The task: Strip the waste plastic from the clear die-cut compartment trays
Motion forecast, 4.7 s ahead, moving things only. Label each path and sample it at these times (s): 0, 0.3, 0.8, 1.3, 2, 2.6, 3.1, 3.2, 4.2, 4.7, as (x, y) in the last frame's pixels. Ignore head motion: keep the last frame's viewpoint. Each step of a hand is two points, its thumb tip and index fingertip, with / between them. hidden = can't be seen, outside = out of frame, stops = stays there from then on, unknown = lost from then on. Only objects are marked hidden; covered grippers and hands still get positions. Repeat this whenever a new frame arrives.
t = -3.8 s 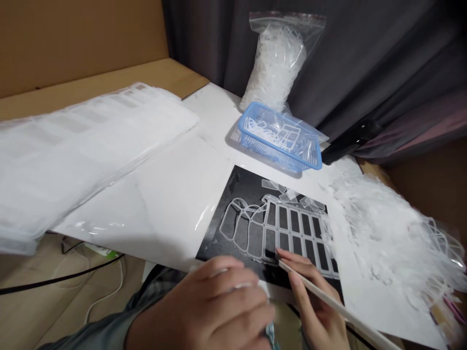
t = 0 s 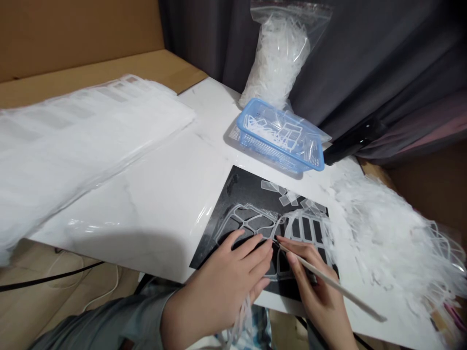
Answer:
clear die-cut grid sheet: (279, 231) (280, 232) (280, 232) (279, 235) (280, 236) (280, 236) (280, 233) (280, 232) (280, 245) (284, 249)
white craft knife: (328, 280) (307, 300) (304, 297) (315, 292) (326, 281) (325, 283) (303, 307) (296, 308) (404, 297) (423, 320)
bunch of clear rectangular plastic rings: (241, 321) (245, 319) (246, 318) (245, 318) (243, 320) (243, 320) (244, 319) (244, 319) (245, 318) (226, 347)
left hand: (272, 281)/(277, 253) (275, 276)/(274, 258) (274, 276)/(274, 258) (274, 281)/(275, 259) (273, 282)/(275, 254) (268, 279)/(273, 259) (265, 278)/(270, 264) (266, 280)/(269, 267) (266, 279)/(274, 260) (263, 295)/(286, 265)
right hand: (289, 259)/(279, 244) (282, 260)/(271, 246) (284, 256)/(275, 237) (287, 258)/(278, 238) (289, 260)/(280, 249) (288, 260)/(278, 247) (278, 260)/(267, 247) (276, 261)/(267, 245) (369, 251)/(372, 230) unknown

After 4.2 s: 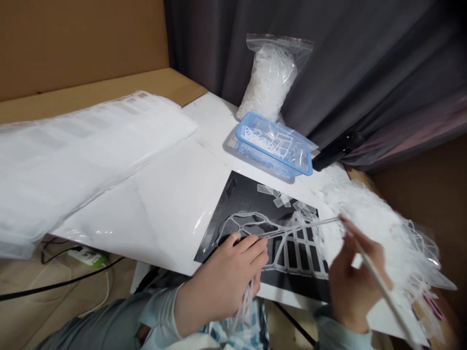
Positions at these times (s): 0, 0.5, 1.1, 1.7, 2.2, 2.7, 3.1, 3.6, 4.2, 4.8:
clear die-cut grid sheet: (274, 240) (277, 240) (277, 240) (271, 233) (340, 186) (285, 237) (277, 230) (275, 225) (273, 225) (280, 232)
white craft knife: (375, 275) (390, 293) (409, 316) (363, 238) outside outside (315, 283) (312, 280) (277, 293) (361, 208)
bunch of clear rectangular plastic rings: (244, 306) (230, 320) (129, 331) (224, 217) (221, 180) (186, 327) (230, 315) stops
left hand: (263, 271)/(270, 255) (260, 280)/(279, 251) (217, 289)/(210, 280) (238, 204)/(234, 205) (252, 162)/(241, 166) (228, 271)/(233, 274) (254, 286)/(273, 263) (255, 290)/(271, 261) (256, 285)/(273, 261) (256, 282)/(272, 262)

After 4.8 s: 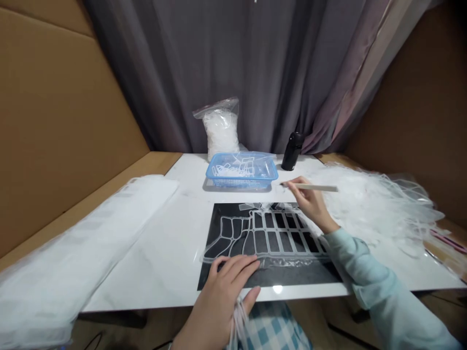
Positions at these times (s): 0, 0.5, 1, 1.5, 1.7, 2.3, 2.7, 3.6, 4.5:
clear die-cut grid sheet: (261, 234) (263, 230) (265, 229) (265, 229) (262, 231) (261, 230) (261, 231) (265, 227) (266, 226)
white craft knife: (311, 187) (282, 211) (278, 235) (287, 207) (282, 213) (279, 225) (279, 245) (288, 213) (293, 213)
bunch of clear rectangular plastic rings: (238, 325) (239, 287) (239, 278) (246, 289) (251, 283) (252, 284) (254, 285) (242, 281) (242, 286)
left hand: (255, 286)/(262, 262) (252, 248)/(244, 239) (245, 241)/(239, 246) (262, 251)/(267, 246) (260, 252)/(268, 240) (257, 253)/(265, 238) (258, 252)/(265, 239) (246, 241)/(244, 226) (245, 251)/(249, 250)
right hand: (289, 184)/(285, 187) (263, 217)/(259, 223) (272, 245)/(269, 257) (268, 212)/(267, 220) (265, 217)/(264, 225) (263, 226)/(258, 231) (266, 225)/(261, 225) (274, 219)/(270, 228) (282, 216)/(277, 226)

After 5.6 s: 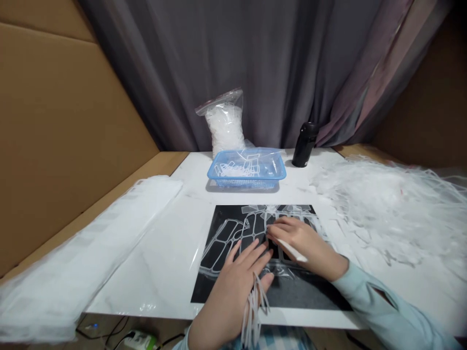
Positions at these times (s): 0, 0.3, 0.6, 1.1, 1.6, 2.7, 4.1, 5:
white craft knife: (289, 249) (320, 212) (383, 198) (291, 243) (296, 233) (278, 304) (297, 229) (302, 216)
bunch of clear rectangular plastic rings: (254, 310) (254, 311) (254, 310) (242, 303) (244, 317) (252, 317) (248, 305) (257, 318)
left hand: (273, 278)/(279, 252) (271, 279)/(279, 252) (274, 279)/(280, 252) (253, 264)/(255, 241) (246, 321)/(245, 323) (264, 281)/(269, 287) (257, 271)/(263, 269) (273, 285)/(283, 266)
right hand: (273, 237)/(269, 242) (301, 203)/(295, 200) (348, 178)/(340, 173) (278, 260)/(278, 268) (277, 252)/(279, 263) (262, 268)/(266, 273) (284, 236)/(282, 247) (283, 222)/(285, 232)

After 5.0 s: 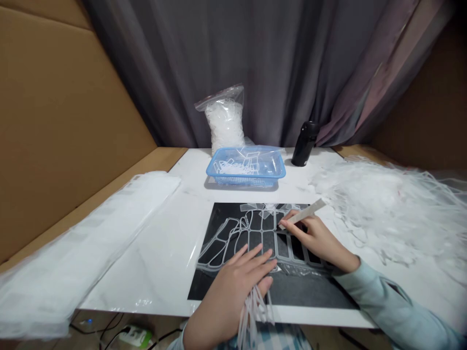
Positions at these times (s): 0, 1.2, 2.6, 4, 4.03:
white craft knife: (301, 215) (380, 198) (305, 217) (303, 228) (303, 228)
bunch of clear rectangular plastic rings: (255, 316) (255, 313) (241, 316) (238, 308) (238, 308)
left hand: (271, 283)/(282, 264) (271, 284)/(283, 262) (261, 282)/(272, 261) (252, 269)/(258, 241) (252, 269)/(258, 241)
right hand: (282, 221)/(284, 231) (346, 184)/(339, 185) (282, 218)/(272, 226) (276, 229)/(264, 229) (276, 229)/(264, 228)

